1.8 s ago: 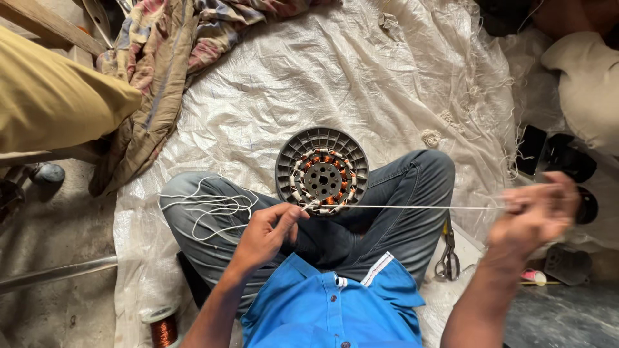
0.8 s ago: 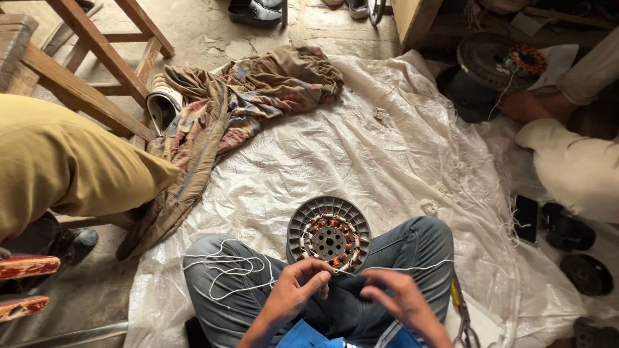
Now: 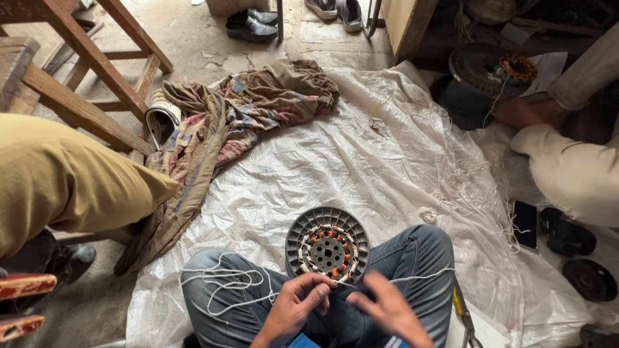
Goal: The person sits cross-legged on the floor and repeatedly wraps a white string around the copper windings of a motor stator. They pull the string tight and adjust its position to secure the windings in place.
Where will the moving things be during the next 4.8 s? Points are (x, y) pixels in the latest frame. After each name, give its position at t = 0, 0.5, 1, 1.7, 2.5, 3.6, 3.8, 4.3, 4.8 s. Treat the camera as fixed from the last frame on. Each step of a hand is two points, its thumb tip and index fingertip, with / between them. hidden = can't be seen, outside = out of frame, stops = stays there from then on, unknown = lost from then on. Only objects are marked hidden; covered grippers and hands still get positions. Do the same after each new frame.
white string: (343, 284) (377, 268) (348, 278) (346, 230) (337, 248) (362, 244) (366, 256) (399, 238) (393, 237)
motor stator with copper windings: (328, 253) (326, 251) (330, 254) (328, 207) (326, 223) (326, 230) stops
left hand: (326, 292)/(333, 289) (318, 283)/(323, 279) (326, 289)/(330, 285) (318, 241)/(324, 237) (320, 258)/(329, 252) (312, 270)/(320, 262) (306, 277)/(315, 268) (315, 268)/(327, 261) (311, 259)/(321, 252)
right hand: (356, 301)/(356, 281) (491, 272)/(480, 264) (371, 297)/(372, 277) (390, 237)/(400, 218) (365, 263)/(364, 256) (380, 264)/(384, 246) (399, 269)/(393, 264) (346, 261)/(348, 248) (325, 264)/(324, 253)

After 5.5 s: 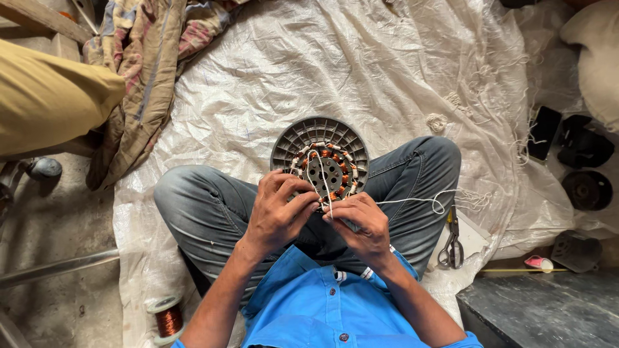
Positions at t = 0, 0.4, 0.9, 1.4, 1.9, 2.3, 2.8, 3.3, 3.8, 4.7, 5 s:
white string: (401, 200) (405, 201) (401, 203) (379, 203) (430, 196) (398, 219) (381, 223) (385, 237) (355, 228) (306, 193) (309, 222)
motor stator with copper windings: (324, 175) (321, 176) (319, 176) (317, 175) (317, 176) (317, 178) (312, 173) stops
left hand: (316, 205)/(315, 195) (316, 212)/(318, 201) (316, 212)/(317, 198) (313, 209)/(316, 195) (319, 217)/(314, 197) (313, 216)/(314, 199) (307, 214)/(309, 197) (306, 214)/(309, 196) (309, 259)/(311, 248) (195, 209)/(184, 199) (307, 285)/(311, 253)
right hand: (326, 221)/(331, 214) (327, 202)/(327, 195) (319, 184)/(324, 176) (354, 204)/(365, 183) (527, 190)/(541, 180) (338, 235)/(342, 218) (313, 251)/(305, 235) (319, 269)/(312, 256) (411, 215)/(405, 208) (420, 192)/(418, 188) (322, 272)/(320, 258)

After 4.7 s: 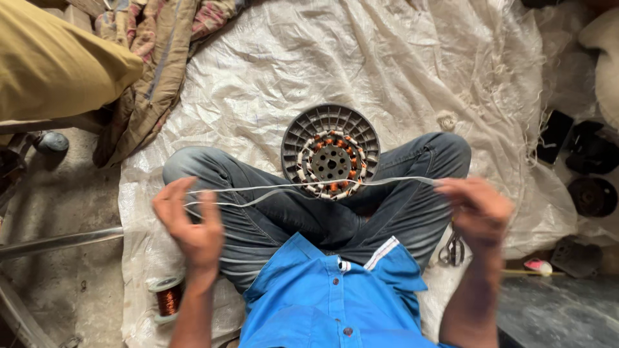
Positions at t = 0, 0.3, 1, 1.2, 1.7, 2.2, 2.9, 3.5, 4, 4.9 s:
white string: (324, 183) (326, 211) (264, 189) (264, 192) (233, 182) (238, 177) (225, 178) (212, 176) stops
left hand: (212, 192)/(201, 182) (320, 274)/(326, 242) (322, 250)/(317, 221) (284, 228)/(289, 228) (317, 238)/(312, 209) (230, 188)/(195, 168) (232, 233)/(237, 240) (306, 234)/(305, 215) (320, 221)/(326, 213) (327, 223)/(321, 210)
right hand: (438, 189)/(436, 184) (336, 262)/(336, 248) (337, 241)/(341, 231) (353, 227)/(357, 219) (332, 230)/(335, 220) (374, 205)/(377, 198) (376, 203)/(376, 195) (366, 217)/(359, 203) (361, 212)/(369, 199) (357, 219)/(352, 208)

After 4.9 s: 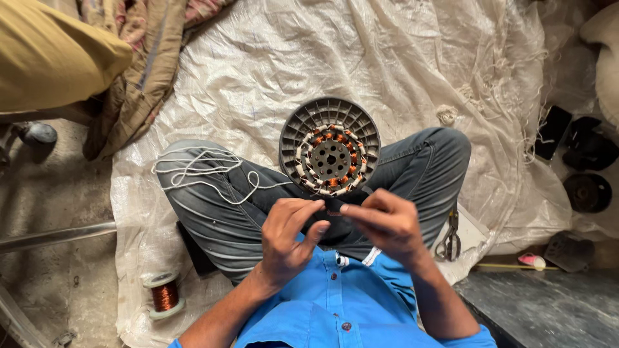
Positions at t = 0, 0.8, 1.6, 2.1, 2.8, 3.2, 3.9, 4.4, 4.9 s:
white string: (208, 170) (209, 169) (211, 169) (210, 171) (208, 174) (234, 183) (363, 190) (342, 198) (298, 186)
left hand: (327, 220)/(321, 206) (318, 198)/(310, 187) (315, 194)/(311, 184) (323, 193)/(323, 184) (327, 205)/(325, 199) (346, 239)/(346, 232) (309, 209)/(317, 221) (321, 201)/(327, 204) (325, 201)/(330, 202)
right hand: (357, 216)/(352, 204) (353, 180)/(356, 176) (337, 166)/(338, 158) (330, 168)/(333, 159) (329, 219)/(329, 186) (317, 307)/(299, 288) (586, 195)/(581, 193) (376, 223)/(374, 208) (424, 191)/(423, 175)

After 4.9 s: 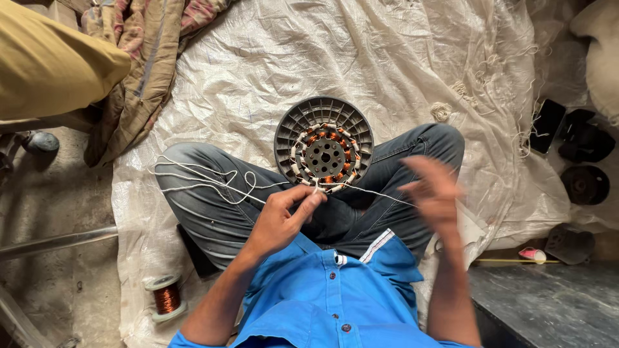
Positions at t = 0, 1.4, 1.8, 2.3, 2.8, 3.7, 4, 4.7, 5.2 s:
white string: (290, 184) (407, 176) (337, 204) (407, 182) (385, 198) (383, 200) (395, 176) (419, 178) (414, 177)
motor stator with copper windings: (325, 158) (324, 157) (326, 160) (328, 160) (327, 159) (323, 159) (332, 159) (337, 156) (336, 155)
left hand: (318, 198)/(324, 199) (317, 190)/(316, 188) (315, 183)/(319, 180) (316, 188)/(319, 188) (313, 186)/(322, 182) (309, 189)/(316, 184) (315, 189)/(321, 183) (326, 179)/(332, 166) (328, 190)/(331, 176)
right hand: (418, 184)/(416, 168) (558, 163)/(567, 163) (352, 229)/(350, 213) (485, 180)/(497, 178) (368, 223)/(364, 216) (408, 209)/(400, 203) (402, 184)/(409, 172) (341, 192)/(345, 185) (338, 195)/(343, 189)

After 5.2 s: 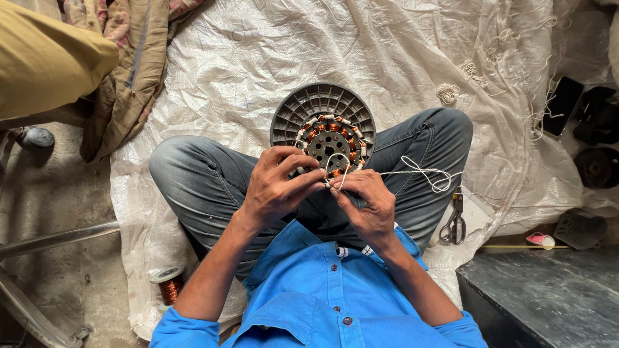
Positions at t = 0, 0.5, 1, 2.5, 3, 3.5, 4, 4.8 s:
white string: (411, 172) (411, 172) (411, 171) (422, 175) (415, 176) (412, 184) (402, 185) (406, 178)
motor stator with copper windings: (330, 150) (328, 152) (325, 149) (325, 150) (325, 151) (325, 145) (319, 151) (316, 151)
left hand: (321, 187)/(324, 173) (319, 188)/(323, 175) (319, 186)/(320, 174) (316, 184)/(321, 172) (318, 183)/(319, 173) (309, 173)/(309, 164) (302, 176)/(303, 166) (303, 180)/(304, 170)
right hand: (332, 192)/(337, 186) (332, 194)/(337, 190) (323, 162)/(328, 158) (517, 170)/(514, 175) (353, 200)/(367, 174) (326, 231)/(324, 224) (307, 231)/(312, 230) (326, 122)/(318, 138)

